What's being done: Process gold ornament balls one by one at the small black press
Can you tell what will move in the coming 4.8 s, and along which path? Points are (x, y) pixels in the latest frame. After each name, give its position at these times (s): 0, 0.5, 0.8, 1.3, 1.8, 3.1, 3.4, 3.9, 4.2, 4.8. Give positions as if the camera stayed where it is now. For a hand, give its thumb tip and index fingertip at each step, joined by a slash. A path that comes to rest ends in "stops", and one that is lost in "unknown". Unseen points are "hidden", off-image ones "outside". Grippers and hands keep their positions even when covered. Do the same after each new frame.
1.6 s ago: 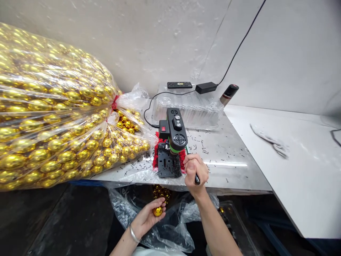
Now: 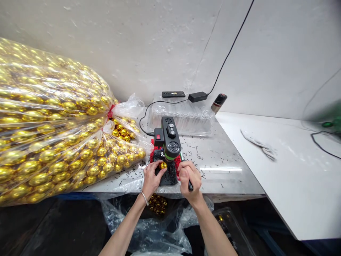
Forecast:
black press lever handle: (190, 186) (190, 187) (190, 187) (185, 188) (197, 178) (190, 185) stops
gold ornament ball: hidden hidden hidden hidden hidden hidden hidden (128, 142) (150, 159) (166, 167)
gold ornament ball: hidden hidden hidden hidden hidden hidden hidden (120, 153) (141, 170) hidden
right hand: (183, 172)/(178, 179) (183, 171)/(179, 180) (183, 173)/(179, 180) (183, 178)/(176, 181) (187, 162)/(184, 176) (184, 169)/(180, 179) stops

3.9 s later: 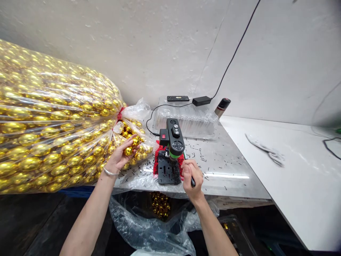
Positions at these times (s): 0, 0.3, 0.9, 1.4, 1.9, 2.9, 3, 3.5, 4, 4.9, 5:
gold ornament ball: (135, 142) (155, 158) (170, 167) (170, 167) (170, 166) hidden hidden hidden hidden hidden hidden
gold ornament ball: (128, 151) (147, 168) hidden hidden hidden (158, 177) (160, 172) (167, 167) (169, 167) (168, 167) (167, 176)
left hand: (133, 142)/(136, 136) (155, 157)/(156, 151) (172, 170)/(171, 164) (173, 169)/(170, 165) (173, 169)/(170, 163) (159, 171)/(160, 171) (158, 166)/(161, 164) (170, 170)/(168, 163) (172, 170)/(170, 162) (171, 170)/(168, 163) (171, 181)/(168, 171)

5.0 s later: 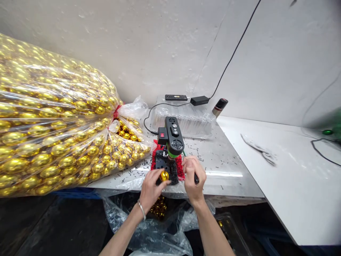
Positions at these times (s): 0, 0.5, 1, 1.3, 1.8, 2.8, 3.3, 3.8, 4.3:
black press lever handle: (196, 178) (192, 182) (191, 183) (190, 183) (190, 183) (191, 183) (186, 185) (191, 184) (192, 181)
gold ornament ball: hidden hidden hidden hidden (139, 152) (167, 166) (167, 166) (167, 166) (167, 214)
gold ornament ball: hidden hidden hidden hidden (134, 164) hidden hidden hidden (152, 217)
left hand: (168, 180)/(166, 170) (136, 141)/(137, 141) (143, 142)/(140, 137) (143, 143)/(143, 141) (142, 154)/(144, 150) (169, 169)/(167, 163) (169, 169)/(167, 165) (170, 169)/(167, 163) (160, 200)/(160, 204)
right hand: (189, 163)/(184, 174) (186, 167)/(182, 176) (186, 168)/(181, 177) (186, 168)/(181, 177) (186, 169)/(181, 178) (186, 169)/(180, 178) (183, 175)/(177, 180) (188, 169)/(181, 178) (188, 165)/(182, 176)

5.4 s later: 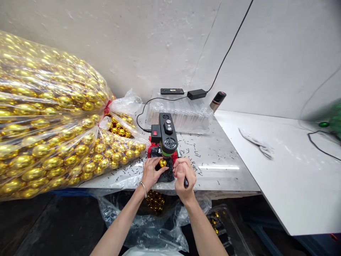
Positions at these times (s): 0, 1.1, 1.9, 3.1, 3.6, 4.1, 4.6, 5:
black press lever handle: (185, 182) (191, 174) (185, 180) (185, 181) (187, 180) (188, 179) (181, 184) (177, 185)
gold ornament ball: hidden hidden hidden (133, 144) (158, 163) (162, 164) stops
gold ornament ball: hidden hidden hidden (123, 156) (150, 172) hidden hidden hidden
left hand: (166, 166)/(164, 159) (165, 170)/(161, 162) (131, 137)/(129, 130) (131, 144)/(133, 142) (161, 160)/(154, 158) (164, 166)/(163, 159) (167, 168)/(165, 162) (168, 168)/(165, 161)
right hand: (181, 167)/(175, 177) (184, 160)/(179, 172) (181, 166)/(176, 176) (180, 166)/(175, 176) (181, 164)/(176, 174) (182, 163)/(177, 173) (178, 173)/(172, 178) (175, 174)/(171, 179)

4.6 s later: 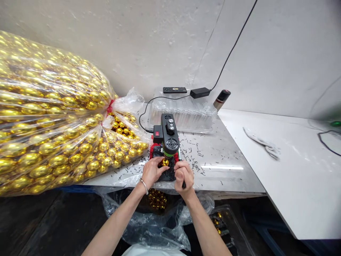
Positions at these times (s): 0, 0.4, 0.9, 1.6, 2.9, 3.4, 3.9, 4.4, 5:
black press lever handle: (183, 183) (179, 184) (191, 177) (191, 176) (177, 182) (192, 178) (189, 180) stops
gold ornament ball: (165, 163) (165, 163) (164, 198) hidden hidden hidden hidden hidden hidden
gold ornament ball: hidden hidden (152, 210) (156, 164) (165, 163) (165, 181) hidden hidden hidden
left hand: (169, 167)/(167, 161) (170, 167)/(167, 160) (164, 188)/(163, 199) (159, 164)/(157, 159) (167, 166)/(165, 158) (167, 185)/(165, 174) (137, 138)/(138, 137) (139, 130)/(136, 128) (114, 124)/(123, 126)
right hand: (180, 172)/(175, 177) (177, 173)/(173, 178) (185, 160)/(181, 173) (185, 160)/(181, 173) (177, 174)/(173, 178) (186, 161)/(182, 174) (183, 164)/(179, 175) stops

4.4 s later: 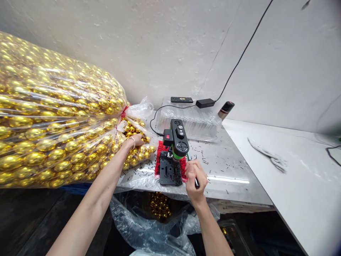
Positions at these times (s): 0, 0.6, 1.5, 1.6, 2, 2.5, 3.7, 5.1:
gold ornament ball: hidden (131, 132) (163, 163) (163, 164) (169, 168) (171, 167) (171, 170) hidden
gold ornament ball: hidden (129, 142) (156, 175) (156, 175) hidden hidden hidden (169, 164)
left hand: (148, 135)/(145, 132) (127, 128)/(135, 130) (169, 164)/(166, 160) (168, 164)/(165, 158) (171, 171)/(170, 164) (174, 169)/(171, 167) (175, 175)/(171, 170) (171, 166)/(168, 160)
right hand: (191, 168)/(187, 178) (191, 170)/(186, 179) (191, 169)/(186, 178) (191, 169)/(186, 178) (191, 169)/(186, 177) (190, 170)/(185, 177) (195, 165)/(190, 177) (195, 162)/(191, 174)

